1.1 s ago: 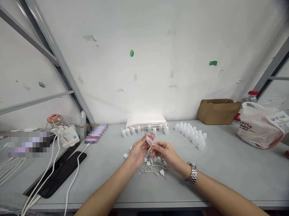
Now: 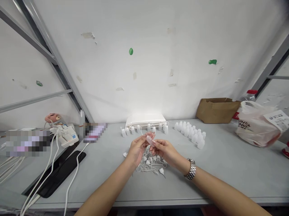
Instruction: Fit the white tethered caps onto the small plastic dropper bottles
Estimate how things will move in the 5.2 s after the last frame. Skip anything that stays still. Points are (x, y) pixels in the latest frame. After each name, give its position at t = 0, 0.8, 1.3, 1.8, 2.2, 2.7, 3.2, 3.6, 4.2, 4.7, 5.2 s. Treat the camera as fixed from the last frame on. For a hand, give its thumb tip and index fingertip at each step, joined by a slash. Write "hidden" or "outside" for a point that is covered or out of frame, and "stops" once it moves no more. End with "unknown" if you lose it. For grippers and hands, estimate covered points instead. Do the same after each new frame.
white cap tether strap: (146, 137) (142, 137) (145, 136) (144, 136) (144, 137) (144, 133) (146, 134) (147, 135) (149, 135) (150, 137) (147, 131)
left hand: (147, 134)/(151, 133) (150, 138)/(153, 138) (147, 134)/(151, 134) (148, 136)/(152, 136) (150, 139)/(151, 138) (146, 134)/(150, 135) (149, 136)/(154, 140) (149, 136)/(152, 136) (149, 136)/(152, 135) (153, 138)/(157, 143) (138, 128)/(144, 125)
right hand: (154, 141)/(151, 147) (156, 140)/(158, 148) (154, 144)/(153, 141) (155, 148)/(152, 143) (152, 146)/(152, 148) (153, 143)/(151, 143) (155, 142)/(155, 149) (152, 145)/(152, 145) (153, 141)/(153, 144) (157, 138)/(154, 147) (158, 138)/(155, 148)

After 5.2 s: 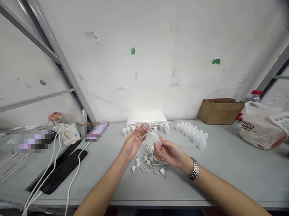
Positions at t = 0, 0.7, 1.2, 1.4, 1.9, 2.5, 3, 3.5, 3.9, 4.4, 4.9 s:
small translucent dropper bottle: (157, 140) (156, 140) (151, 154) (150, 155) (153, 147) (154, 145) (154, 147) (154, 145) stops
white cap tether strap: (148, 131) (150, 131) (141, 143) (140, 144) (140, 142) (142, 146) (142, 141) (145, 140) stops
white needle-tip cap: (133, 145) (134, 144) (146, 142) stops
left hand: (139, 128)/(145, 125) (135, 145)/(133, 144) (149, 145)/(148, 138) (150, 141)/(152, 137) (147, 139)/(149, 137) (148, 138)/(150, 139) (148, 139)/(149, 138) (149, 138)/(149, 137) (148, 137)/(148, 137) stops
right hand: (159, 138)/(156, 148) (159, 138)/(154, 146) (153, 150)/(151, 161) (152, 151)/(150, 164) (155, 144)/(152, 156) (154, 146)/(156, 150) (155, 142)/(154, 153) (156, 141)/(153, 151) (153, 144)/(154, 149) stops

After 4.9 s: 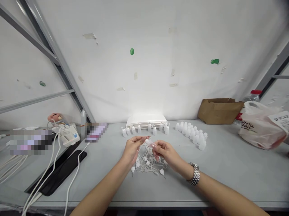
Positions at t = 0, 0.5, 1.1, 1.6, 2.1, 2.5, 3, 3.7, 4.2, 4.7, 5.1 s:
small translucent dropper bottle: (152, 144) (159, 134) (153, 142) (154, 140) (154, 141) (156, 142) (155, 142) (172, 124) (151, 142) (131, 136) (131, 134)
white cap tether strap: (145, 142) (153, 133) (147, 138) (149, 138) (149, 138) (150, 139) (149, 139) (170, 120) (148, 138) hidden hidden
white needle-tip cap: (147, 141) (154, 131) (149, 140) (149, 139) (150, 139) (150, 140) (150, 139) (170, 119) (149, 138) (131, 132) (131, 131)
left hand: (147, 138)/(146, 138) (144, 136)/(147, 135) (141, 135)/(142, 133) (144, 136)/(145, 135) (144, 136)/(145, 135) (145, 137)/(146, 136) (146, 136)/(146, 135) (142, 134)/(143, 133) (152, 141)/(153, 138) (135, 134)/(134, 133) (134, 134)/(130, 134)
right hand: (153, 144)/(153, 149) (160, 135)/(159, 135) (156, 140)/(157, 146) (157, 139)/(157, 145) (157, 140)/(157, 145) (157, 142)/(156, 145) (155, 142)/(155, 145) (173, 124)/(174, 129) (154, 144)/(154, 146) (157, 141)/(156, 143) (158, 141)/(156, 142)

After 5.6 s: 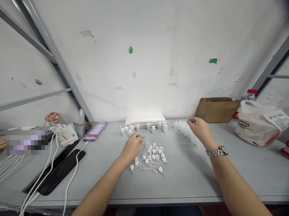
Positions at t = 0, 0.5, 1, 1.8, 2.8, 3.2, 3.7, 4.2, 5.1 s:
small translucent dropper bottle: (186, 131) (186, 131) (184, 132) (164, 138) (152, 141) stops
white cap tether strap: hidden hidden hidden (153, 145) (147, 137) stops
left hand: (141, 140)/(145, 137) (141, 139)/(143, 137) (147, 142)/(146, 144) (155, 145)/(155, 145) (147, 134)/(148, 137) (148, 135)/(150, 135) (148, 135)/(151, 134) (149, 135)/(151, 136) (149, 135)/(152, 134)
right hand: (189, 122)/(187, 122) (187, 127)/(190, 129) (183, 127)/(186, 130) (162, 139)/(165, 141) (152, 143)/(156, 148) (153, 144)/(153, 142) (155, 143)/(154, 138) (154, 144)/(153, 138) (151, 143)/(151, 143)

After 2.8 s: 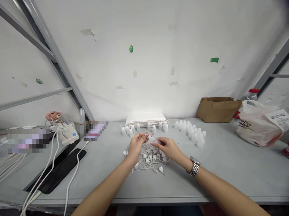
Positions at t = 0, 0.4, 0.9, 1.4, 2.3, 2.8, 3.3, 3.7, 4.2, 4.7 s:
left hand: (148, 134)/(148, 136) (149, 135)/(151, 134) (149, 134)/(151, 134) (150, 135)/(152, 136) (150, 135)/(153, 133) (152, 136)/(156, 135) (149, 134)/(152, 135) (150, 136)/(155, 136) (148, 135)/(151, 134) (148, 136)/(151, 134)
right hand: (153, 142)/(157, 147) (154, 143)/(154, 141) (155, 142)/(155, 138) (155, 144)/(154, 138) (152, 142)/(152, 142) (155, 144)/(153, 140) (154, 144)/(152, 142) (154, 143)/(152, 143) (151, 144)/(150, 141) (152, 141)/(152, 148)

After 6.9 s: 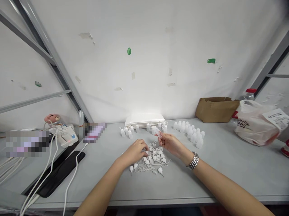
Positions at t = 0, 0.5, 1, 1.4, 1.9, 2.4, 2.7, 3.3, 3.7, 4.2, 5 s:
small translucent dropper bottle: (155, 131) (154, 138) (154, 144) (154, 142) (154, 141) (153, 139) (155, 142) (152, 140) (151, 140) (152, 140) (158, 137)
white cap tether strap: (152, 128) (149, 136) (149, 147) (148, 148) (149, 145) (146, 141) (141, 143) (140, 142) (141, 141) (148, 134) (154, 139)
white needle-tip cap: (147, 152) (145, 144) (146, 144) (147, 142) (147, 141) (147, 140) (148, 142) (147, 140) (147, 140) (147, 140) (152, 135)
left hand: (148, 154)/(150, 152) (147, 146)/(147, 142) (147, 146)/(149, 143) (148, 145)/(151, 140) (148, 142)/(148, 139) (144, 141)/(148, 138) (146, 142)/(149, 139) (143, 141)/(148, 138) (142, 141)/(148, 139) (141, 141)/(147, 139) (148, 136)/(154, 140)
right hand: (160, 133)/(157, 136) (156, 139)/(156, 144) (154, 147)/(154, 146) (155, 145)/(154, 141) (156, 145)/(153, 140) (156, 136)/(154, 139) (157, 134)/(158, 147) (156, 137)/(157, 145) (155, 138)/(157, 145) (154, 140)/(154, 142) (161, 131)/(166, 144)

